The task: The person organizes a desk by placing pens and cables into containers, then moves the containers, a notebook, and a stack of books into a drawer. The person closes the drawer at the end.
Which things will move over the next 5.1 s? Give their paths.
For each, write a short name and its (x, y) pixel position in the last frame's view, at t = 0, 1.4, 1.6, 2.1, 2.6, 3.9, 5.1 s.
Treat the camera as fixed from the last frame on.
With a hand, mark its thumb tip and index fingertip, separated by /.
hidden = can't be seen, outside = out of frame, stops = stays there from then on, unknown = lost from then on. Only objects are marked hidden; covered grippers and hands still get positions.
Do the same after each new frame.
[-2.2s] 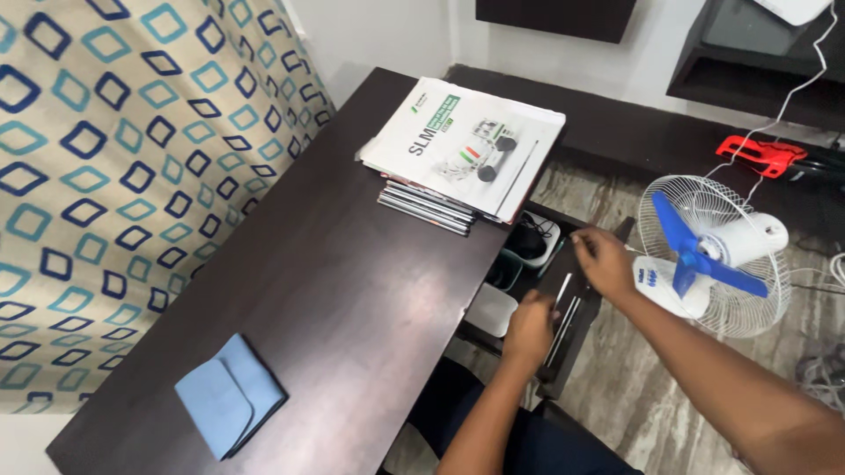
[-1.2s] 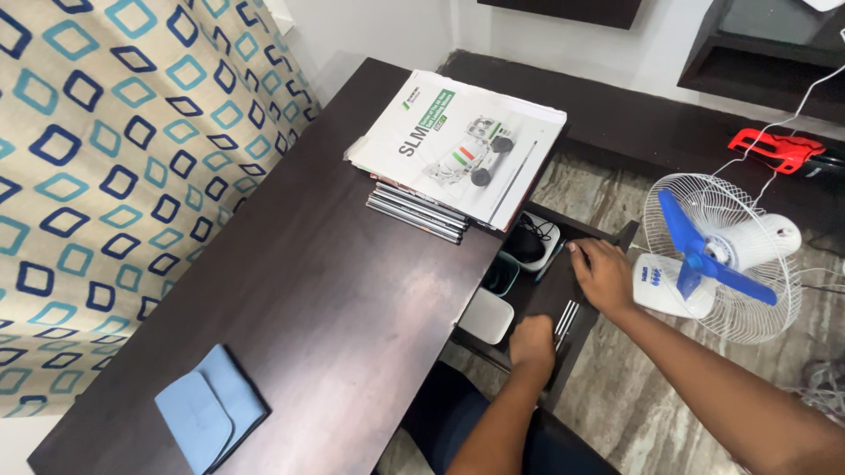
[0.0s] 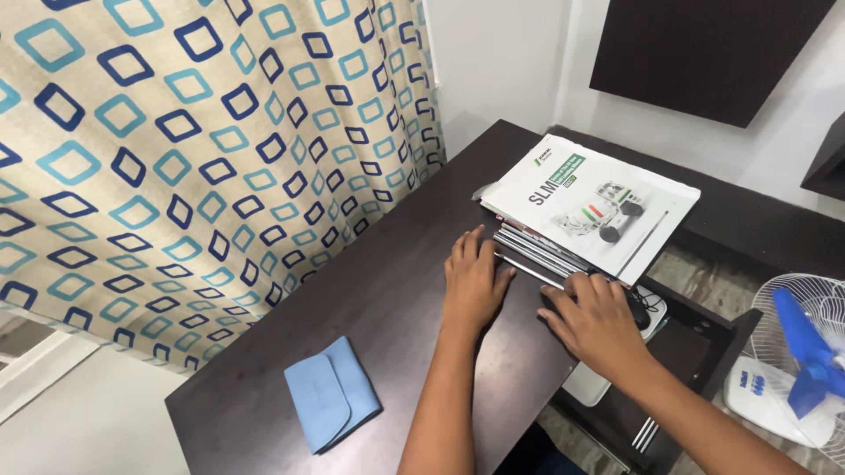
silver and black pencil: (531, 272) (681, 366) (648, 376) (647, 385) (653, 389) hidden hidden
silver and black pencil: hidden (532, 256) (532, 256) (532, 256) (532, 256) (532, 271) (688, 358)
left hand: (512, 272)/(499, 250) (671, 374)/(670, 367) (642, 385)/(643, 384) (629, 393)/(634, 395) (633, 398)/(638, 399) (513, 267)/(502, 254) (689, 376)/(688, 364)
right hand: (542, 316)/(547, 286) (697, 318)/(693, 317) (683, 332)/(681, 329) (689, 331)/(681, 329) (687, 329)/(680, 327) (550, 308)/(555, 290) (715, 303)/(710, 296)

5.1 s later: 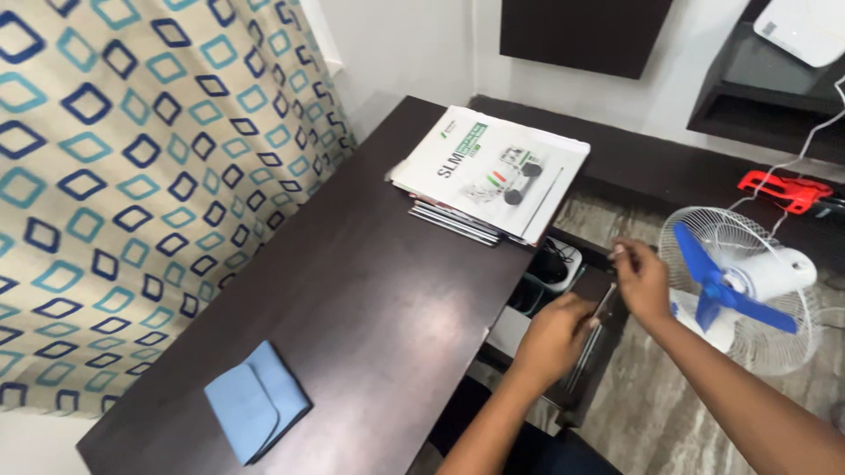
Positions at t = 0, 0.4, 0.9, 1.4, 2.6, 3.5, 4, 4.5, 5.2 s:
silver and black pencil: (603, 302) (569, 328) (576, 341) (579, 336) hidden hidden hidden hidden hidden
silver and black pencil: (450, 230) (450, 230) (450, 230) (450, 230) (437, 245) (608, 203) (611, 269) (577, 295) (563, 346)
left hand: (596, 321)/(595, 309) (561, 339)/(562, 339) (559, 350)/(565, 351) (568, 353)/(573, 349) (424, 246)/(402, 220) (381, 222)/(376, 208) stops
right hand: (618, 247)/(615, 242) (596, 280)/(592, 273) (597, 279)/(593, 274) (598, 275)/(593, 272) (451, 277)/(460, 244) (583, 238)/(665, 154) (597, 267)/(587, 281) (580, 288)/(598, 258) (574, 314)/(581, 307)

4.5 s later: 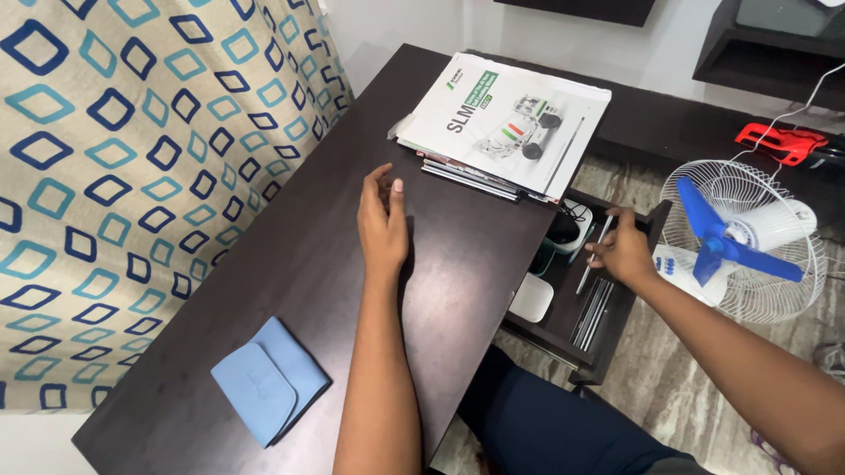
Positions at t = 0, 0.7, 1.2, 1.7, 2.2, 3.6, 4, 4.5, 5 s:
silver and black pencil: (594, 255) (577, 306) (576, 312) (579, 310) (579, 310) hidden hidden hidden hidden
silver and black pencil: (469, 185) (469, 185) (469, 185) (469, 185) (469, 185) (611, 252) (579, 279) (584, 289) (582, 291)
left hand: (397, 183)/(388, 168) (398, 182)/(389, 168) (398, 182)/(388, 166) (411, 188)/(403, 171) (470, 217)/(453, 172) (618, 267)/(617, 253) (573, 282)/(575, 272) (570, 301)/(574, 298) (573, 308)/(578, 307)
right hand: (593, 247)/(612, 216) (583, 274)/(590, 267) (585, 284)/(588, 273) (595, 274)/(583, 273) (583, 203)/(570, 201) (615, 229)/(608, 228) (611, 236)/(607, 234) stops

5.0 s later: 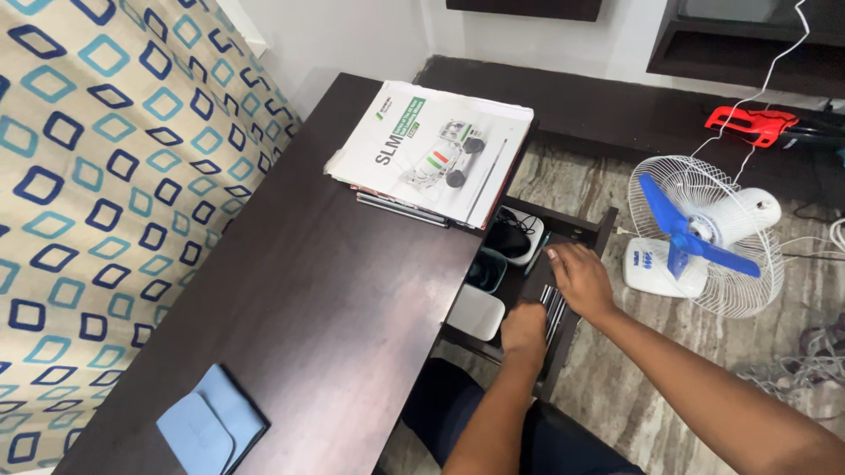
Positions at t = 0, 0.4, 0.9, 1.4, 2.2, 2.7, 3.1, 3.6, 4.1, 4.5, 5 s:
silver and black pencil: (540, 306) (523, 326) hidden hidden hidden hidden hidden hidden hidden hidden hidden
silver and black pencil: (401, 212) (401, 212) (401, 212) (397, 246) (466, 286) (534, 260) (531, 282) (525, 315) (529, 325) stops
left hand: (531, 324)/(537, 322) (538, 301)/(537, 282) (409, 249)/(390, 215) (378, 246)/(371, 234) (458, 258)/(445, 258) (456, 259)/(447, 244) (438, 260)/(429, 236) (436, 257)/(430, 237) (435, 258)/(429, 240) (431, 256)/(428, 240) (428, 255)/(416, 218)
right hand: (552, 254)/(549, 253) (551, 242)/(546, 240) (420, 269)/(424, 227) (419, 262)/(433, 258) (501, 306)/(496, 294) (541, 248)/(561, 203) (537, 263)/(547, 236) (533, 286)/(539, 270) (542, 284)/(544, 276) (547, 281)/(544, 276) (547, 300)/(527, 290)

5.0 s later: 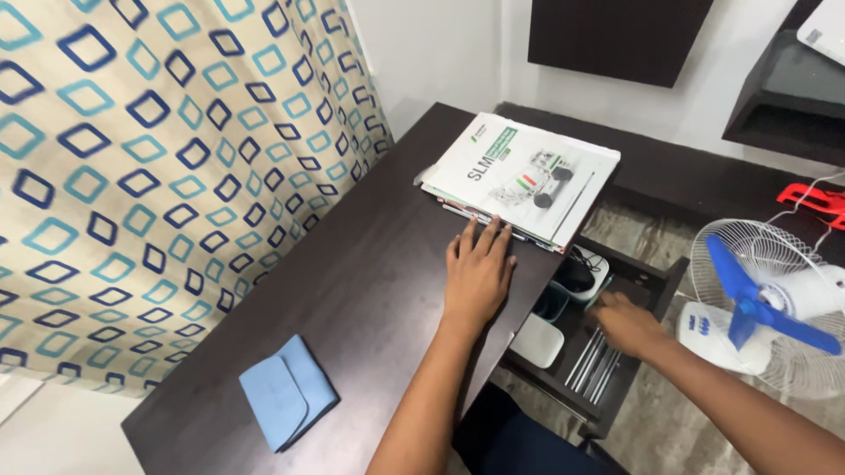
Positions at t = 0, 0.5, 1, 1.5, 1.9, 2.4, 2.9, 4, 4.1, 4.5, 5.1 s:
dark wooden desk drawer: (594, 334) (594, 334) (594, 334) (594, 334) (594, 334) (594, 334) (594, 334) (545, 295) (542, 296) (553, 301) (584, 326)
silver and black pencil: (483, 223) (473, 241) (608, 282) (606, 298) (584, 337) (583, 357) stops
left hand: (513, 259)/(508, 224) (482, 252)/(494, 239) (613, 348)/(630, 342) (501, 254)/(501, 231) (489, 251)/(484, 229) (487, 252)/(483, 231) (488, 252)/(486, 230) (499, 263)/(495, 245) (499, 264)/(496, 247) (493, 269)/(487, 249) (338, 386)/(274, 365)
right hand: (609, 330)/(588, 319) (606, 311)/(591, 295) (612, 268)/(583, 255) (607, 274)/(621, 256) (590, 309)/(599, 301) (590, 331)/(599, 318) (611, 297)/(614, 287) (571, 277)/(549, 288) (566, 276)/(543, 291) (581, 294)/(563, 295) (647, 338)/(637, 339)

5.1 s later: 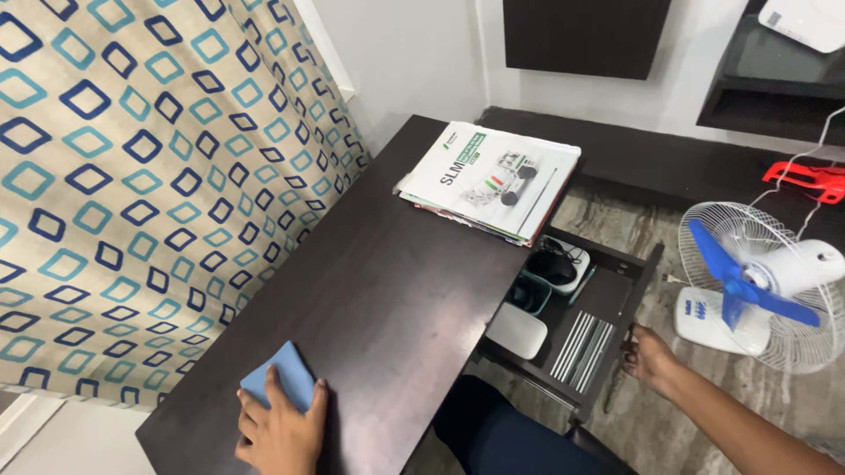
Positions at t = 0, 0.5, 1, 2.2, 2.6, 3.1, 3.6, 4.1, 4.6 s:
blue pouch: (281, 387) (492, 295) (603, 272) (530, 293) hidden hidden hidden hidden hidden
white SLM booklet: (490, 178) (490, 178) (490, 178) (490, 178) (490, 178) (490, 178) (490, 178) (496, 176) (479, 197)
dark wooden desk drawer: (570, 319) (574, 321) (574, 321) (573, 319) (541, 295) (515, 293) stops
left hand: (325, 384)/(265, 366) (513, 329)/(460, 257) (516, 250)/(497, 212) (512, 255)/(492, 213) (508, 255)/(491, 214) (503, 255)/(481, 213) (473, 241)/(445, 214) (463, 236)/(442, 216) (469, 231)/(466, 225)
right hand: (630, 326)/(621, 328) (587, 292)/(561, 297) (607, 279)/(609, 275) (625, 318)/(640, 336) (571, 287)/(577, 300) (570, 257)/(563, 256) (500, 191)/(507, 159) (489, 217)/(492, 202) (490, 252)/(487, 235)

